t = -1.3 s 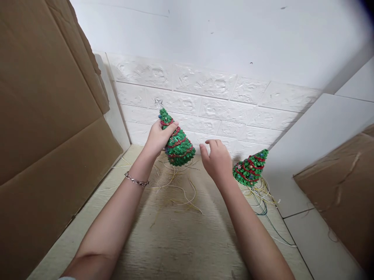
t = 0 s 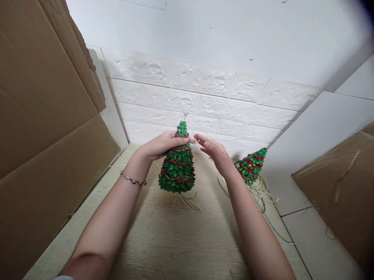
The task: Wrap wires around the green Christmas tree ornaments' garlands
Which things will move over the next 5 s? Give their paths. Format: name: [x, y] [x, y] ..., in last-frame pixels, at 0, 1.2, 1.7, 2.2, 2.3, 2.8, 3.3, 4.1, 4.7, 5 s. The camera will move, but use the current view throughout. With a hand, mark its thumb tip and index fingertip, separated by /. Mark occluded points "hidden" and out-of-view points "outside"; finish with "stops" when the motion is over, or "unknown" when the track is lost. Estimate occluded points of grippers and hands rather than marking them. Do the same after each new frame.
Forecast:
green Christmas tree ornament with star topper: [178, 163] [180, 171] [180, 158] [180, 157] [180, 157] [183, 152] [183, 151] [183, 152] [181, 146] [184, 150]
thin pale yellow wire: [202, 145] [221, 141] [196, 148] [193, 148] [192, 148] [194, 145] [193, 147] [192, 145] [191, 145] [190, 148]
left hand: [190, 141]/[193, 143] [199, 153]/[200, 153] [194, 138]/[190, 140] [193, 137]/[188, 139] [192, 136]/[188, 139] [192, 133]/[187, 135] [191, 132]/[186, 133] [192, 135]/[188, 135] [185, 126]/[180, 128] [191, 130]/[186, 131]
right hand: [201, 142]/[193, 135] [239, 128]/[244, 127] [200, 146]/[197, 148] [194, 148]/[191, 151] [193, 148]/[191, 151] [195, 147]/[192, 149] [195, 148]/[192, 151] [194, 154]/[189, 144] [195, 147]/[191, 149] [191, 149]/[189, 150]

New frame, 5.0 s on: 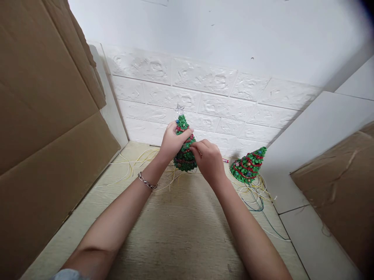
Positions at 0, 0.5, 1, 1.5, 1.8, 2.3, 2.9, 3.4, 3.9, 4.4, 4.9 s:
green Christmas tree ornament with star topper: [185, 148] [178, 140] [179, 142] [182, 146] [183, 147] [174, 141] [182, 145] [181, 145] [182, 147] stops
left hand: [192, 129]/[186, 130] [181, 122]/[176, 123] [182, 123]/[177, 124] [188, 130]/[184, 129] [190, 130]/[185, 130] [178, 123]/[172, 123] [189, 129]/[184, 130] [189, 130]/[184, 128] [191, 131]/[186, 129] stops
right hand: [191, 147]/[189, 148] [192, 149]/[191, 149] [194, 149]/[193, 153] [196, 145]/[194, 148] [191, 148]/[190, 147] [198, 145]/[197, 148] [195, 145]/[194, 150] [192, 146]/[184, 145] [192, 145]/[194, 146] [191, 143]/[196, 149] [195, 139]/[197, 149]

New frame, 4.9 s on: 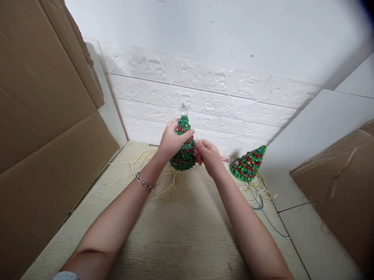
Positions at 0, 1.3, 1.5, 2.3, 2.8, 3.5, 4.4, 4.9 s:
green Christmas tree ornament with star topper: [183, 146] [187, 148] [190, 143] [181, 135] [147, 117] [161, 124] [184, 144] [194, 161]
thin pale yellow wire: hidden hidden hidden hidden [177, 173] [187, 165] [234, 124] [222, 140]
left hand: [193, 130]/[188, 130] [183, 128]/[184, 120] [184, 123]/[188, 120] [184, 117]/[179, 119] [126, 97]/[132, 106] [145, 104]/[149, 113] [185, 120]/[185, 129] [203, 136]/[204, 144]
right hand: [194, 138]/[196, 148] [186, 160]/[190, 141] [188, 154]/[194, 137] [196, 140]/[199, 129] [188, 168]/[183, 169] [194, 168]/[191, 170] [228, 129]/[225, 130] [204, 137]/[203, 143]

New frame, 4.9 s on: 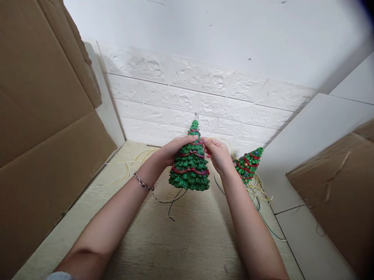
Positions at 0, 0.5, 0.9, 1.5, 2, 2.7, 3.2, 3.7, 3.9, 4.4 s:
green Christmas tree ornament with star topper: [191, 162] [190, 162] [191, 164] [189, 163] [184, 152] [185, 151] [187, 153] [190, 155] [189, 153] [185, 153]
thin pale yellow wire: [219, 142] [220, 134] [220, 141] [220, 144] [207, 139] [197, 147] [197, 146] [203, 140] [209, 135] [195, 146]
left hand: [200, 138]/[201, 146] [201, 140]/[200, 148] [204, 142]/[202, 149] [202, 141]/[200, 149] [196, 134]/[192, 140] [194, 131]/[189, 132] [198, 135]/[193, 135] [199, 135]/[194, 137] [193, 129]/[191, 135] [189, 130]/[188, 134]
right hand: [202, 138]/[201, 144] [219, 131]/[215, 132] [201, 140]/[199, 144] [247, 121]/[241, 134] [205, 140]/[203, 143] [198, 147]/[200, 153] [197, 145]/[200, 157] [203, 139]/[202, 147] [206, 139]/[204, 141] [194, 149]/[194, 148]

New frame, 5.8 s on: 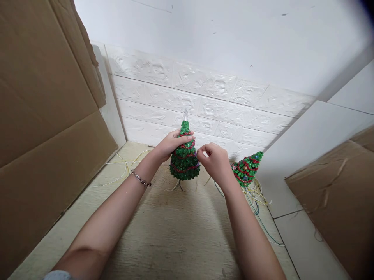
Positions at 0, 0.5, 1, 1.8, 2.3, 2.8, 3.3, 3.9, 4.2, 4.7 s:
green Christmas tree ornament with star topper: [185, 156] [184, 155] [185, 156] [185, 152] [185, 147] [183, 146] [184, 150] [186, 154] [183, 149] [188, 153]
thin pale yellow wire: [197, 152] [193, 152] [195, 150] [195, 148] [199, 145] [196, 147] [199, 149] [194, 147] [201, 148] [197, 147]
left hand: [194, 137]/[194, 134] [194, 136]/[193, 133] [196, 137]/[194, 134] [194, 133]/[191, 131] [188, 126]/[185, 127] [188, 126]/[185, 127] [192, 131]/[190, 130] [194, 133]/[192, 132] [189, 128]/[187, 129] [196, 132]/[193, 132]
right hand: [199, 152]/[198, 157] [193, 153]/[194, 159] [195, 151]/[196, 155] [195, 149]/[193, 149] [201, 146]/[199, 150] [195, 153]/[196, 144] [201, 150]/[198, 154] [195, 150]/[191, 150] [204, 151]/[201, 151] [198, 148]/[197, 152]

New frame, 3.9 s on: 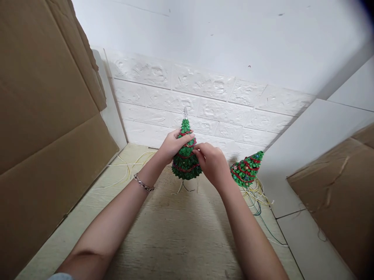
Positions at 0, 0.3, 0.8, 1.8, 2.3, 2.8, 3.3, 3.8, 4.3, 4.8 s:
green Christmas tree ornament with star topper: [186, 155] [183, 150] [189, 154] [187, 154] [187, 158] [180, 155] [177, 146] [183, 141] [168, 134] [170, 136]
left hand: [194, 134]/[192, 133] [189, 129]/[187, 130] [196, 133]/[193, 133] [196, 136]/[194, 133] [197, 138]/[193, 137] [177, 132]/[183, 129] [164, 128]/[176, 126] [178, 124]/[180, 125] [162, 115]/[159, 118] [165, 114]/[164, 118]
right hand: [195, 151]/[192, 150] [204, 151]/[201, 152] [198, 149]/[197, 153] [196, 145]/[200, 153] [193, 152]/[194, 154] [191, 183]/[188, 150] [179, 175]/[185, 144] [183, 165]/[193, 141] [201, 152]/[200, 152] [201, 158]/[203, 163]

